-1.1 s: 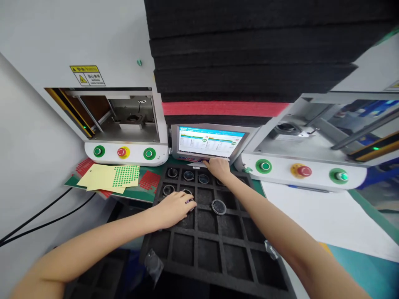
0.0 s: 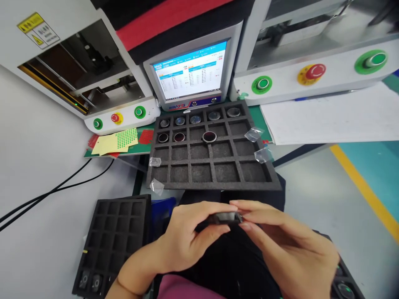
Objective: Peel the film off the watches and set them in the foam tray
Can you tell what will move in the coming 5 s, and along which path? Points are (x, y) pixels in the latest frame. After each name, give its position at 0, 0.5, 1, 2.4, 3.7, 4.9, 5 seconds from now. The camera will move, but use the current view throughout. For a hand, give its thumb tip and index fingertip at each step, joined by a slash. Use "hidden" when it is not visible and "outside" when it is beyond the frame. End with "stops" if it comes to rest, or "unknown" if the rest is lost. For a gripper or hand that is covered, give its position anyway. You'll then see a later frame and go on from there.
round black smartwatch: (225, 218) (232, 233) (228, 225) (203, 174) (219, 185) (195, 131) (195, 131)
clear plastic film piece: (264, 155) (264, 155) (264, 155) (263, 154) (229, 191) hidden hidden
left hand: (228, 227)/(239, 213) (231, 243)/(250, 227) (228, 235)/(242, 218) (204, 169)/(206, 170) (216, 187)/(223, 173) (192, 133)/(193, 135) (193, 135)/(194, 136)
right hand: (238, 219)/(241, 220) (245, 235)/(249, 242) (238, 228)/(241, 234) (267, 158)/(279, 148) (228, 187)/(240, 183) (287, 191)/(301, 187) (288, 189)/(301, 185)

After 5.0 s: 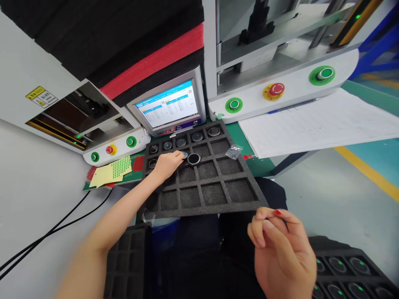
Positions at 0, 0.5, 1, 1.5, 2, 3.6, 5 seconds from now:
round black smartwatch: (193, 159) (195, 158) (197, 179) (216, 226) (216, 236) (214, 229) (205, 218)
clear plastic film piece: (234, 152) (234, 152) (234, 152) (234, 152) (234, 152) (234, 152) (231, 233)
left hand: (181, 160)/(183, 160) (192, 158)/(191, 154) (199, 175)/(205, 182) (220, 235)/(224, 226) (222, 242)/(229, 233) (207, 222)/(211, 214) (213, 213)/(208, 216)
right hand: (262, 218)/(275, 212) (270, 222)/(283, 216) (245, 223)/(259, 220) (228, 236)/(259, 228) (232, 240)/(255, 226) (250, 220)/(264, 213) (235, 226)/(268, 190)

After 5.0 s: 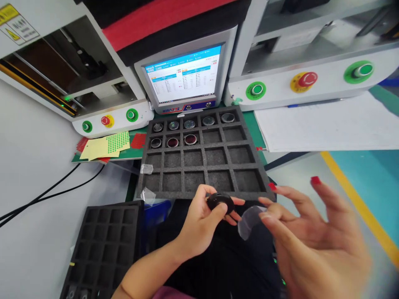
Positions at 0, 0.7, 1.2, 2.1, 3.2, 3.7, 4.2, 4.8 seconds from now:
round black smartwatch: (220, 203) (231, 213) (238, 216) (213, 136) hidden hidden (213, 139) (213, 139)
round black smartwatch: (70, 294) (70, 294) (70, 294) (70, 294) (70, 294) outside (153, 209) (217, 215)
clear plastic film piece: (251, 221) (240, 212) hidden hidden hidden hidden hidden hidden
left hand: (234, 199)/(220, 201) (245, 218)/(242, 200) (251, 225)/(249, 225) (213, 139)/(212, 142) (71, 293)/outside (66, 285)/(64, 292) (159, 206)/(159, 206) (207, 202)/(226, 198)
right hand: (260, 214)/(314, 181) (251, 215)/(283, 189) (249, 203)/(288, 187) (315, 207)/(343, 203) unknown

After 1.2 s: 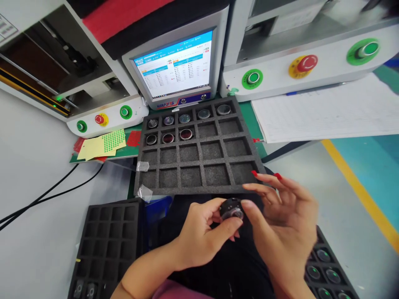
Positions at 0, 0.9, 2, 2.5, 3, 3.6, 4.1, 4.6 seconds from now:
round black smartwatch: (232, 211) (208, 131) hidden hidden (208, 134) stops
round black smartwatch: (79, 290) (79, 290) (79, 290) outside (149, 207) (212, 211) (201, 201) (220, 212)
clear plastic film piece: hidden hidden hidden hidden hidden (217, 217) (251, 163) (249, 163)
left hand: (244, 220)/(243, 219) (208, 134)/(208, 137) (78, 289)/(73, 295) (73, 282)/(71, 288) (153, 204)/(154, 203) (199, 199)/(219, 194) (192, 193)/(210, 188) (223, 238)/(215, 188)
right hand: (243, 197)/(281, 180) (308, 199)/(338, 193) unknown

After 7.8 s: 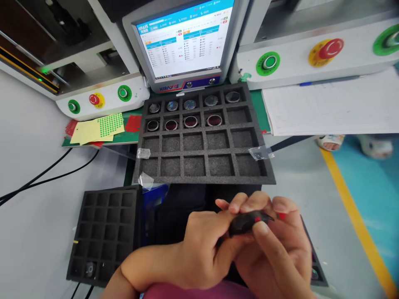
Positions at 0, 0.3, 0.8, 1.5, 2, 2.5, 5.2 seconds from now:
round black smartwatch: (249, 222) (253, 225) (262, 235) (261, 232) (252, 223) (246, 220) (181, 132)
left hand: (253, 238)/(250, 233) (258, 241)/(259, 224) (256, 244)/(261, 230) (253, 248)/(258, 222) (251, 236)/(259, 229) (247, 230)/(251, 222) (175, 230)/(167, 234)
right hand: (254, 214)/(277, 214) (272, 219)/(279, 212) (298, 236)/(288, 207) (276, 227)/(282, 212) (262, 224)/(285, 210) (260, 219)/(270, 195) (203, 231)/(208, 205)

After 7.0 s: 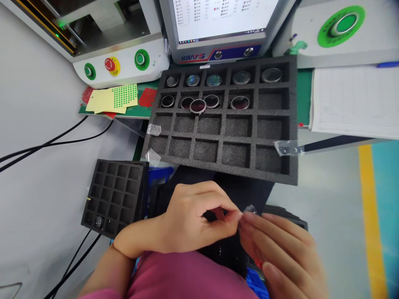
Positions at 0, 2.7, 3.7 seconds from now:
round black smartwatch: hidden (174, 199) (207, 223)
clear plastic film piece: (249, 213) hidden (275, 119)
left hand: (241, 213)/(239, 222) (179, 202)/(183, 194) (217, 268)/(219, 201)
right hand: (257, 248)/(240, 254) (206, 205)/(214, 190) (225, 204)/(226, 207)

